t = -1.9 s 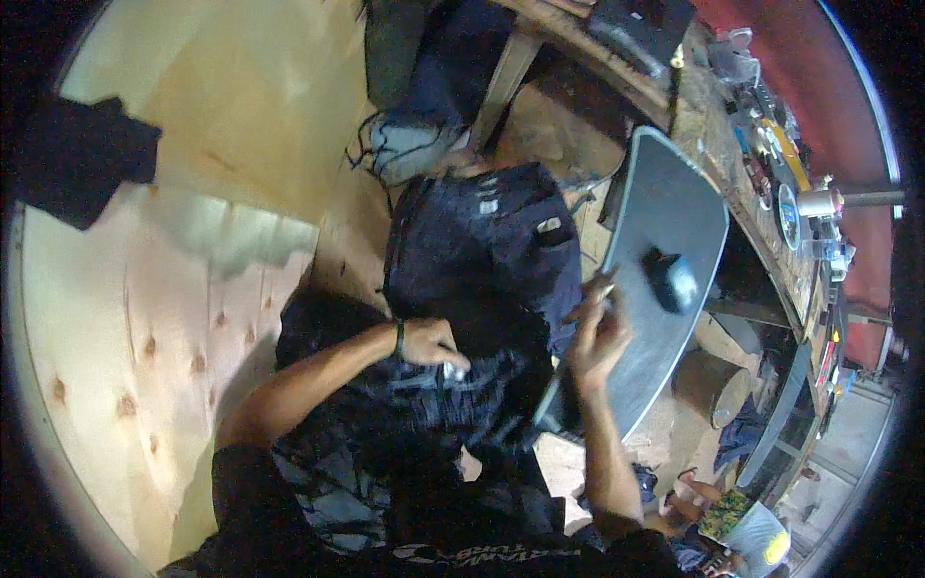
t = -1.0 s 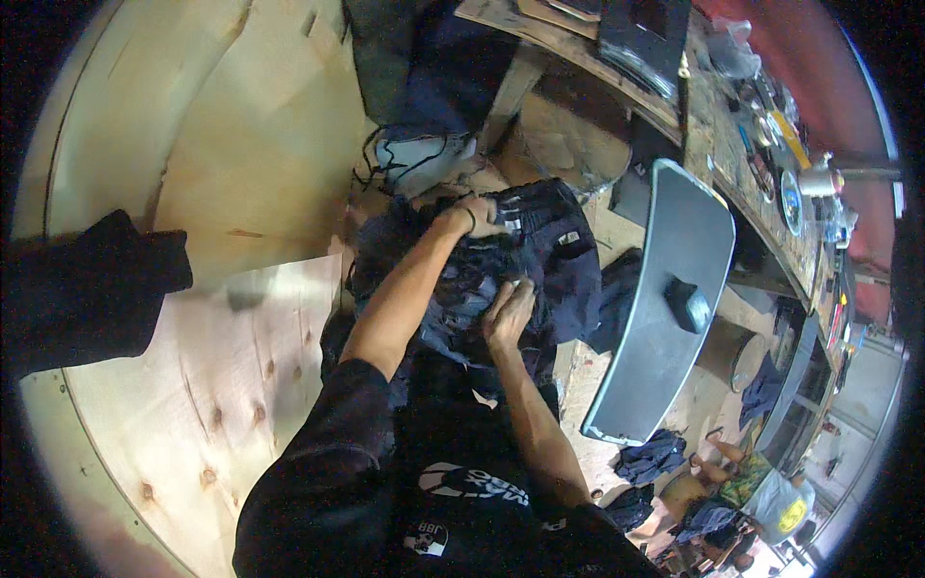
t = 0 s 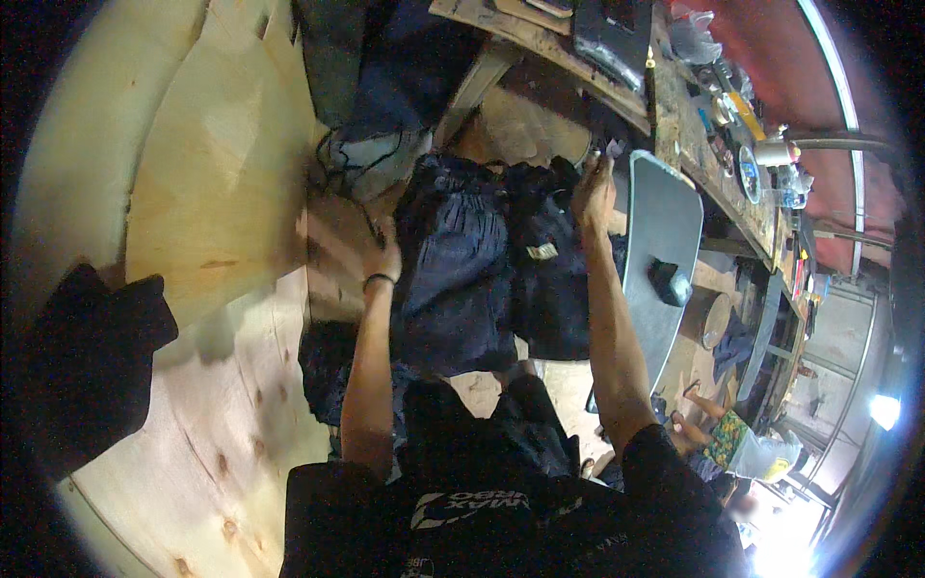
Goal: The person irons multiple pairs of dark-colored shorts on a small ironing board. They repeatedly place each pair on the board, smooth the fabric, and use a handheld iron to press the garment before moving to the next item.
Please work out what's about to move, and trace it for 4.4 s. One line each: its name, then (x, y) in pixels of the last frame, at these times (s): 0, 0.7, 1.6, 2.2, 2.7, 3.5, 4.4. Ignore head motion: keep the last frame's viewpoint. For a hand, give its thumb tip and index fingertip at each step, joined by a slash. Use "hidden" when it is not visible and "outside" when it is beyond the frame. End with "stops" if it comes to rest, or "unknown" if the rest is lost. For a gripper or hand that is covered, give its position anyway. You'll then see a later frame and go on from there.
bundle of dark shorts: (470, 275) (480, 254) stops
dark fabric strip: hidden (520, 224) (520, 224) (511, 240) (508, 236) (516, 228) outside
small cutter: (600, 153) (551, 188) (510, 251) (514, 250) (513, 250) (539, 233) (582, 293)
left hand: (389, 229)/(371, 244) (522, 270)/(503, 249) (504, 267)/(496, 257) (501, 272)/(500, 265) (505, 267)/(494, 262) (505, 267)/(498, 248) outside
right hand: (593, 158)/(597, 163) (558, 196)/(553, 202) (518, 266)/(516, 255) (523, 257)/(522, 254) (521, 259)/(510, 253) (544, 244)/(542, 230) (573, 297)/(578, 284)

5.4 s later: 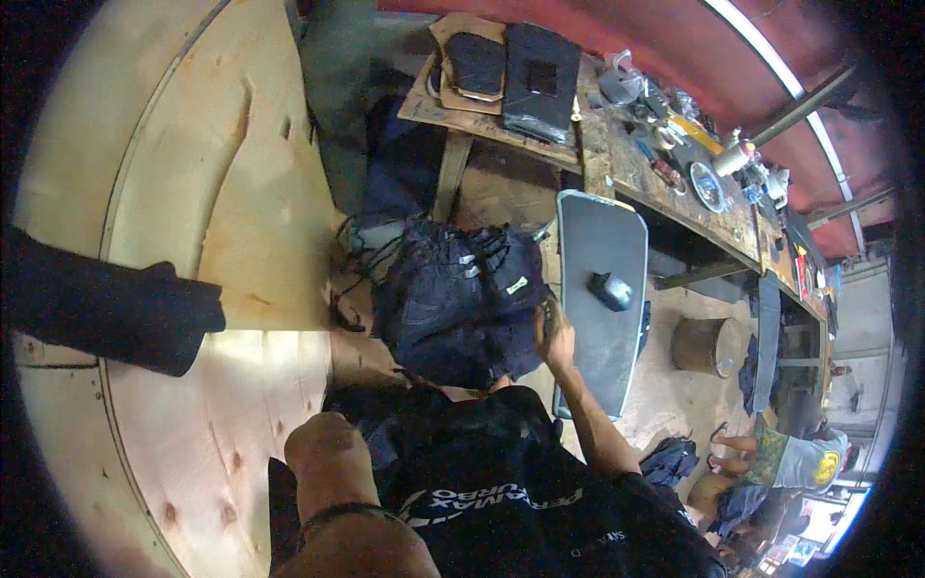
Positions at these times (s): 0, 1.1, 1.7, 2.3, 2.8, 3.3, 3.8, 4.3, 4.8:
navy shorts with DIOR print: (460, 306) (460, 306) (460, 306) (460, 306) (465, 344) (544, 450) (569, 439) (577, 352) (575, 292)
small cutter: (549, 306) (672, 281) (654, 268) (640, 156) hidden hidden hidden hidden hidden
left hand: (453, 485)/(484, 478) (364, 384)/(367, 361) (483, 310)/(453, 278) (467, 302)/(451, 268) (469, 369)/(466, 344) (529, 443)/(537, 429) (548, 425)/(536, 410) (612, 353)/(609, 313) (615, 272)/(613, 228)
right hand: (540, 311)/(545, 299) (663, 274)/(660, 269) (660, 271)/(652, 269) (633, 168)/(640, 161) (609, 288)/(614, 275) (574, 457)/(574, 434) (601, 437)/(602, 431) (626, 332)/(635, 316) (625, 410)/(619, 386)

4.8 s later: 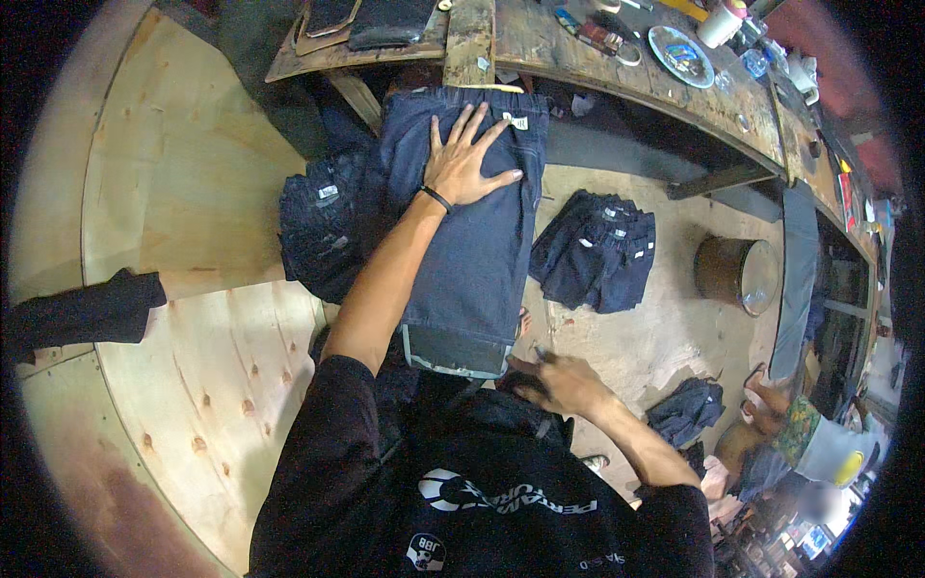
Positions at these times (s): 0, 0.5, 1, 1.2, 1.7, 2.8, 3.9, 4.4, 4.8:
left hand: (517, 177)/(504, 120) (372, 150)/(371, 133) (230, 163)/(233, 152) (260, 187)/(260, 179) (379, 509)/(408, 495) (411, 420)/(409, 405) (405, 371)/(396, 371) (351, 230)/(346, 228) (361, 298)/(356, 296)
right hand: (522, 368)/(522, 334) (457, 295)/(480, 263) (223, 556)/(205, 542) outside (468, 516)/(453, 483) (542, 426)/(548, 425) (549, 378)/(557, 392) (319, 470)/(303, 442) (278, 484)/(258, 449)

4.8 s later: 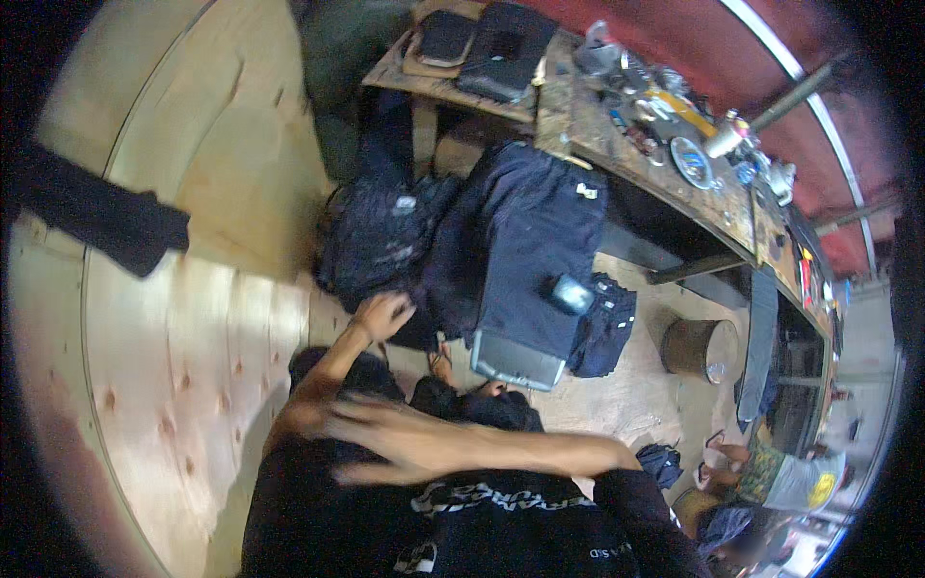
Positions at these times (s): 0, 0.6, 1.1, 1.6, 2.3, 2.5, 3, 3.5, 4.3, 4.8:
small blue handheld iron block: (569, 295) (569, 295) (569, 295) (569, 295) (567, 288) (571, 282) (521, 263) (507, 279) (536, 283) (516, 265)
navy shorts with DIOR print: (523, 246) (523, 246) (523, 246) (523, 246) (523, 245) (527, 249) (538, 227) stops
left hand: (413, 309)/(404, 306) outside (579, 540)/(604, 534) (494, 348)/(494, 334) (562, 214)/(559, 204) (563, 228)/(573, 204) (574, 215)/(568, 178) (581, 208)/(559, 182) (577, 200)/(550, 174) (580, 202)/(554, 177)
right hand: (352, 472)/(327, 429) (540, 404)/(546, 406) (557, 366)/(560, 369) (559, 321)/(592, 293) (536, 291)/(570, 275) (551, 275)/(571, 268) (501, 283)/(517, 251) (496, 298)/(502, 262) (517, 307)/(532, 274) (499, 316)/(505, 286)

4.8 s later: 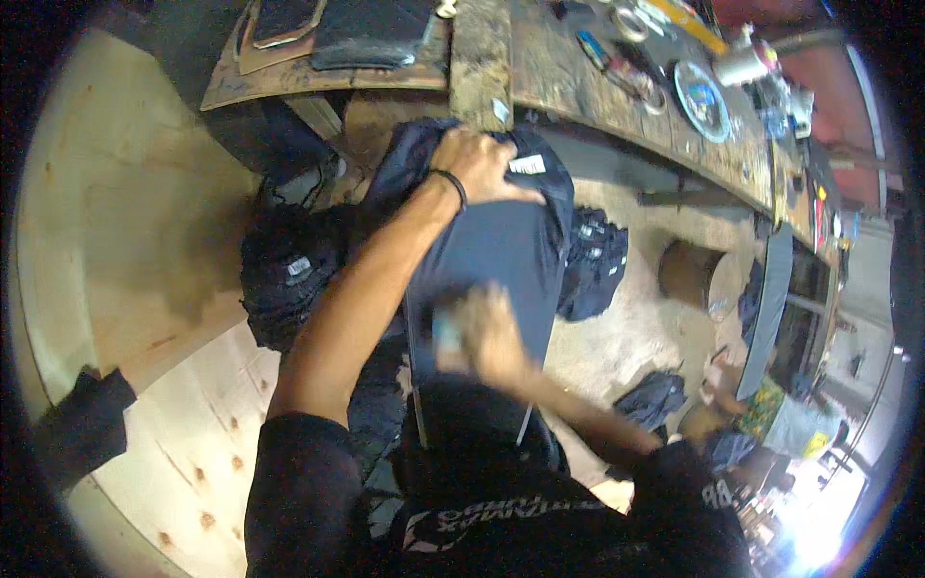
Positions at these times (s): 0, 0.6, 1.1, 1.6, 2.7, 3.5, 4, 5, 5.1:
small blue handheld iron block: (451, 332) (510, 197) (347, 369) (528, 216) (470, 237) (465, 379) (506, 339) (546, 343) (552, 354)
navy shorts with DIOR print: (480, 249) (465, 257) (458, 359) (482, 334) (484, 253) (484, 253) (484, 253) (480, 316) (485, 330)
left hand: (537, 204)/(495, 161) (432, 189)/(381, 157) (389, 376)/(353, 336) (452, 230)/(360, 203) (523, 176)/(485, 86) (524, 162)/(458, 76) (518, 145)/(437, 71) (423, 333)/(407, 314) (426, 361)/(416, 340)
right hand: (444, 385)/(446, 348) (481, 224)/(534, 190) (360, 391)/(368, 357) (502, 250)/(555, 223) (448, 274)/(465, 231) (455, 402)/(447, 361) (490, 361)/(496, 315) (541, 333)/(555, 331) (538, 353)/(554, 351)

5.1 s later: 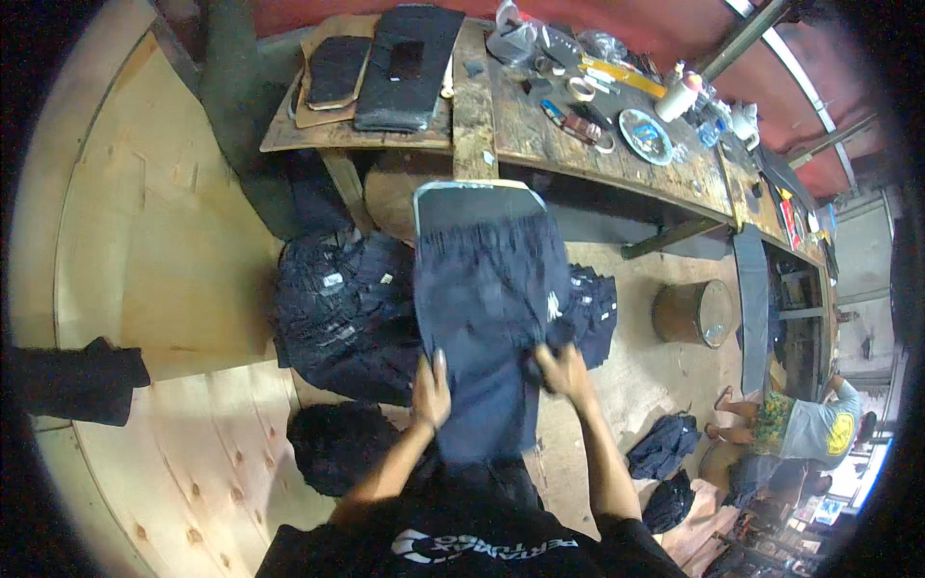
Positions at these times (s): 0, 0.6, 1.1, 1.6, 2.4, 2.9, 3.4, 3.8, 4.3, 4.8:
small blue handheld iron block: (551, 355) (546, 394) (479, 246) (452, 350) (478, 393) (507, 309) (533, 258) (503, 262) (363, 372) (536, 184)
navy shorts with DIOR print: (488, 329) (461, 359) (463, 265) (468, 261) (468, 261) (468, 261) (468, 261) (477, 295) (486, 349) (479, 276)
left hand: (438, 363)/(429, 353) (494, 383)/(499, 324) (530, 235)/(518, 195) (538, 232)/(513, 200) (523, 217)/(515, 158) (525, 236)/(517, 173) (532, 207)/(522, 160) (425, 288)/(408, 281) (411, 362)/(376, 340) (473, 212)/(448, 181)
right hand: (537, 347)/(552, 354) (521, 384)/(533, 367) (459, 266)/(484, 239) (440, 360)/(448, 328) (464, 398)/(474, 365) (487, 328)/(506, 302) (506, 251)/(521, 238) (492, 280)/(517, 250) (362, 398)/(368, 354) (510, 195)/(548, 180)

